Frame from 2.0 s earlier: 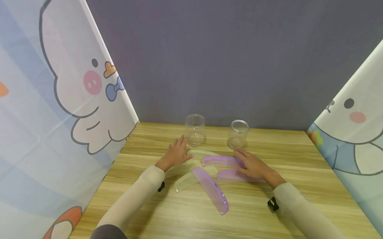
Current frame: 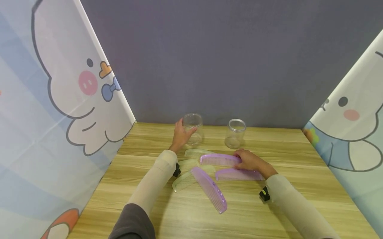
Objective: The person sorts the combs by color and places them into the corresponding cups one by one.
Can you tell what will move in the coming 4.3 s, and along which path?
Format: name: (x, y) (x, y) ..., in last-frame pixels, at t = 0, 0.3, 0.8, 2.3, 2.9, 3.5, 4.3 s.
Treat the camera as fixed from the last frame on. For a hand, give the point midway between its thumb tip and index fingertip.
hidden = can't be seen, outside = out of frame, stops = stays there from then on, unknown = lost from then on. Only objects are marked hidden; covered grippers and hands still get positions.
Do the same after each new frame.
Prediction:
purple translucent comb: (221, 159) (221, 160) (220, 160) (224, 144) (221, 131) (217, 123) (212, 120)
right hand: (235, 165) (235, 166) (234, 165) (239, 149) (235, 137) (230, 129) (224, 122)

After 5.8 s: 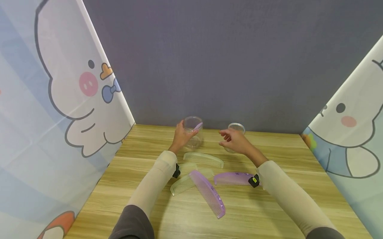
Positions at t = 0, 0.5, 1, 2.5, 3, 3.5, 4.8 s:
purple translucent comb: (236, 179) (236, 179) (236, 179) (237, 178) (237, 178) (238, 177) (236, 159)
right hand: (220, 140) (229, 154) (238, 165) (250, 183) (251, 182) (252, 182) (251, 164)

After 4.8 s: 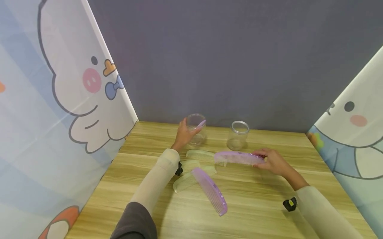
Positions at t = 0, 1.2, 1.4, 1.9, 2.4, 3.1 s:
purple translucent comb: (239, 158) (226, 131) (225, 129) (222, 125) (218, 120) (209, 119)
right hand: (255, 163) (240, 137) (239, 136) (236, 129) (231, 119) (219, 113)

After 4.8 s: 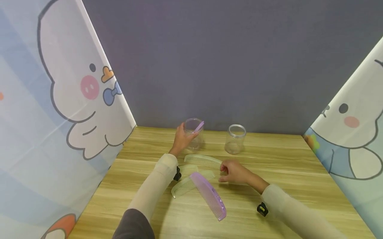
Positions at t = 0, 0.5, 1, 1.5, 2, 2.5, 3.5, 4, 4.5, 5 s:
purple translucent comb: (209, 195) (209, 195) (210, 195) (212, 187) (211, 185) (212, 184) (218, 173) (220, 164) (220, 147) (223, 132)
right hand: (221, 180) (221, 198) (221, 200) (224, 190) (225, 197) (227, 192) (232, 176) (233, 167) (234, 149) (237, 134)

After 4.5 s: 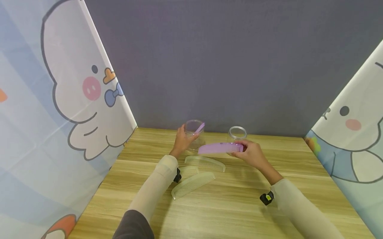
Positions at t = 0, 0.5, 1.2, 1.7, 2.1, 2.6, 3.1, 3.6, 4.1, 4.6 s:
purple translucent comb: (221, 148) (223, 134) (221, 127) (215, 124) (211, 124) (205, 125) (197, 133) stops
left hand: (191, 130) (191, 130) (191, 130) (190, 130) (190, 130) (190, 130) (189, 132) (179, 144) (167, 164) (165, 178)
right hand: (235, 150) (238, 136) (235, 128) (226, 123) (220, 120) (212, 120) (219, 118) (237, 119) (244, 130) (243, 135)

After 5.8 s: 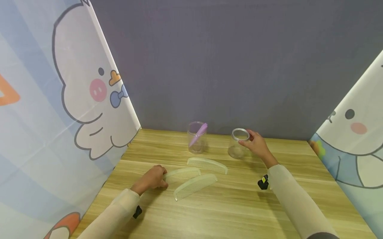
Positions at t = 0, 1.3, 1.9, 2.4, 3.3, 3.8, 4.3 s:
pale green translucent comb: (180, 175) (187, 160) (197, 149) (207, 142) (221, 135) (223, 134) (226, 132)
left hand: (165, 184) (170, 170) (180, 160) (190, 152) (206, 140) (210, 138) (221, 130)

